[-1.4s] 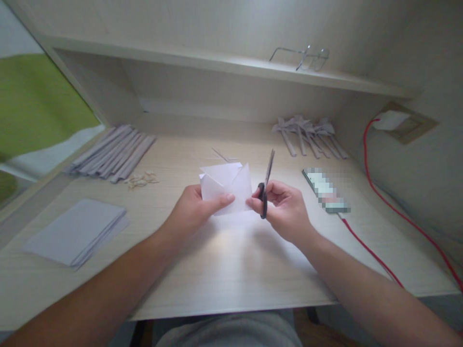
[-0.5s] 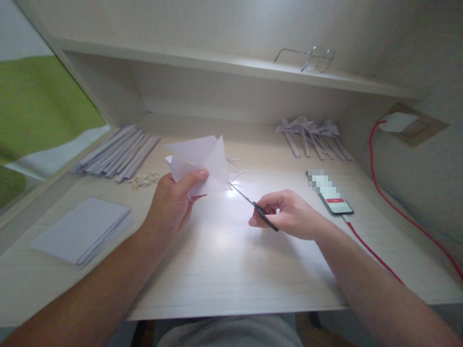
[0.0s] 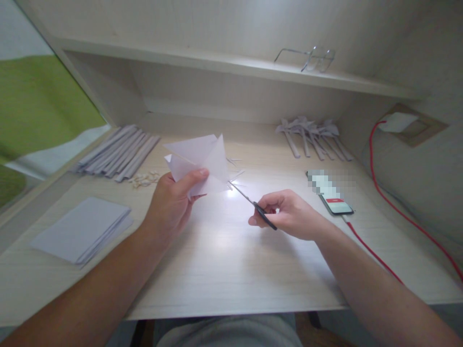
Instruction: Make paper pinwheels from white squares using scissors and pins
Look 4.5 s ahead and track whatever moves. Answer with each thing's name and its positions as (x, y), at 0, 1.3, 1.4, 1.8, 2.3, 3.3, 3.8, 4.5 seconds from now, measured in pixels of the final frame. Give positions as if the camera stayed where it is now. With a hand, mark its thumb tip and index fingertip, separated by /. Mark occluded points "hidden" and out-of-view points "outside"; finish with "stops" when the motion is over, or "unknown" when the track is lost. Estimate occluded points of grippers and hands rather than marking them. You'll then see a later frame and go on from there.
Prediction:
white paper square with diagonal cuts: (201, 163) (201, 162) (201, 162) (195, 160) (238, 205) (224, 189) (200, 171) (222, 186)
black-handled scissors: (255, 204) (255, 205) (256, 206) (257, 195) (278, 179) (272, 184) (260, 205) (266, 190)
left hand: (212, 169)/(208, 165) (213, 168)/(207, 168) (213, 169)/(206, 168) (206, 167)/(201, 166) (238, 210)/(231, 213) (232, 188)/(231, 184) (209, 165)/(204, 149) (228, 188)/(222, 181)
right hand: (248, 224)/(254, 225) (247, 225)/(263, 225) (248, 225)/(267, 225) (250, 215)/(260, 217) (258, 199)/(265, 196) (250, 202)/(256, 199) (250, 223)/(264, 227) (270, 201)/(281, 209)

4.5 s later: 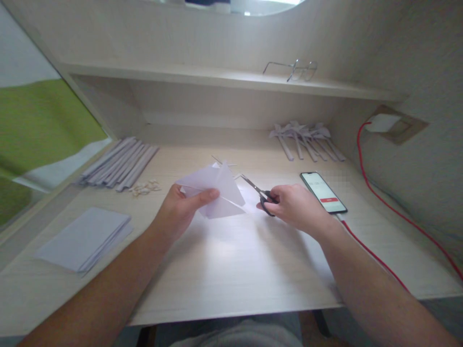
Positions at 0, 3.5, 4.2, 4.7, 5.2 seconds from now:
white paper square with diagonal cuts: (216, 190) (121, 214) (81, 212) (175, 209) (246, 207)
left hand: (221, 192)/(216, 186) (123, 212)/(117, 209) (92, 208)/(84, 203) unknown
right hand: (264, 203)/(276, 210) (183, 199)/(189, 199) (166, 205)/(172, 198) (202, 185)/(193, 184) (255, 197)/(265, 207)

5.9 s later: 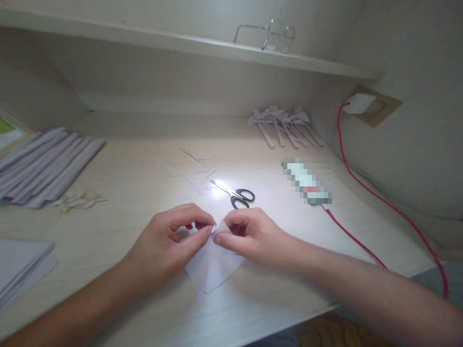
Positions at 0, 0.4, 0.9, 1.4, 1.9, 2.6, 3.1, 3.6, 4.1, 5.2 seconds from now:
white paper square with diagonal cuts: (211, 256) (223, 240) (223, 253) (220, 258) (217, 259) (218, 258) (218, 258) (218, 258) (218, 257) (223, 255)
small cotton swab pin: hidden hidden (220, 226) (222, 230) (220, 232) (220, 233) (220, 232) (219, 232) (219, 230) (226, 234)
left hand: (215, 227)/(217, 233) (208, 227)/(214, 231) (211, 231)/(217, 232) (212, 236)/(219, 235) (213, 237)/(220, 236) (214, 237)/(216, 239) (215, 235)/(218, 237) (216, 238)/(216, 236) (213, 234)/(214, 239) (217, 233)/(221, 230)
right hand: (217, 240)/(227, 247) (240, 209)/(225, 204) (224, 230)/(221, 227) (226, 232)/(223, 231) (226, 233)/(220, 233) (226, 234)/(221, 234) (226, 234)/(221, 235) (225, 234)/(221, 235) (228, 232)/(224, 232) (235, 240)/(230, 242)

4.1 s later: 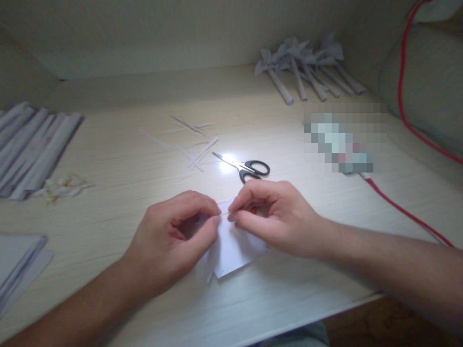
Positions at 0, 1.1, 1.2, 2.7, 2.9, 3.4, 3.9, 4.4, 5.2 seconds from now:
white paper square with diagonal cuts: (229, 247) (235, 244) (235, 246) (232, 242) (233, 246) (234, 248) (235, 248) (238, 245) (216, 229)
small cotton swab pin: (226, 214) (237, 219) (236, 221) (232, 221) (234, 216) (231, 217) (231, 217) (232, 213) (233, 206)
left hand: (219, 219)/(221, 224) (226, 216)/(230, 212) (225, 216)/(231, 206) (217, 215)/(229, 221) (217, 216)/(228, 220) (218, 216)/(227, 219) (217, 217)/(224, 221) (221, 216)/(231, 217) (211, 200)/(215, 196)
right hand: (239, 215)/(233, 216) (249, 227)/(243, 230) (248, 227)/(242, 230) (246, 221)/(237, 225) (242, 216)/(236, 215) (240, 220)/(232, 221) (241, 219)/(233, 221) (240, 217)/(232, 220) (237, 211)/(227, 197)

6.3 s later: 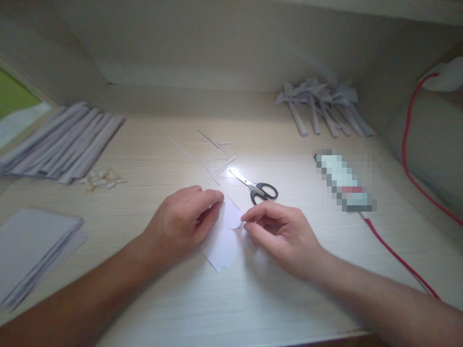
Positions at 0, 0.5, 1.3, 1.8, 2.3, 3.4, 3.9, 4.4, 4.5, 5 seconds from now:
white paper square with diagonal cuts: (223, 233) (230, 226) (225, 231) (224, 229) (233, 230) stops
small cotton swab pin: (242, 224) (241, 223) (240, 226) (241, 224) (241, 223) (240, 229) (240, 233) (239, 234) (237, 234) (243, 225)
left hand: (216, 206)/(221, 208) (219, 216)/(227, 215) (221, 206)/(226, 199) (218, 200)/(224, 200) (224, 219)/(233, 223) (230, 224)/(237, 212) (224, 208)/(231, 197) (229, 206)/(236, 196) (229, 206)/(237, 198) (226, 208)/(235, 211)
right hand: (248, 226)/(241, 223) (249, 227)/(242, 225) (248, 228)/(241, 227) (248, 227)/(242, 226) (250, 226)/(244, 226) (251, 232)/(244, 233) (250, 235)/(243, 234) (250, 239)/(241, 237) (250, 238)/(241, 238) (252, 228)/(246, 230)

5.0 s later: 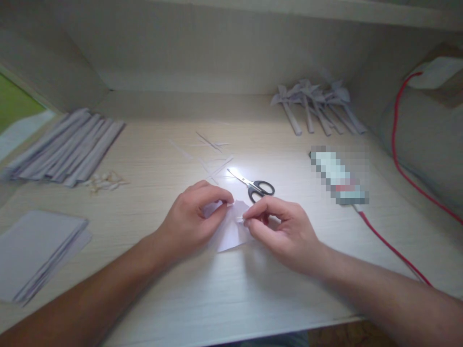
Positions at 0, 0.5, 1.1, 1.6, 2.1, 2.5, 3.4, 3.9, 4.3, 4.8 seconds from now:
white paper square with diagonal cuts: (230, 227) (229, 221) (233, 235) (233, 235) (229, 228) (230, 229) (230, 228) (227, 216) (229, 215) (229, 213)
small cotton swab pin: (242, 220) (246, 213) (239, 223) (239, 224) (238, 225) (238, 224) (239, 221) (248, 205) (246, 207) (248, 203)
left hand: (225, 204)/(233, 206) (220, 209)/(226, 209) (227, 223)/(236, 220) (229, 223)/(236, 224) (230, 227)/(240, 226) (227, 226)/(238, 223) (225, 217)/(232, 217) (212, 197)/(211, 197) (213, 202)/(216, 195) (213, 201)/(220, 197)
right hand: (250, 222)/(244, 224) (250, 215)/(247, 214) (246, 223)/(241, 225) (247, 227)/(241, 227) (245, 228)/(239, 228) (242, 227)/(243, 227) (243, 226)/(245, 216) (248, 212)/(248, 205) (247, 213)/(245, 207) (249, 206)/(248, 202)

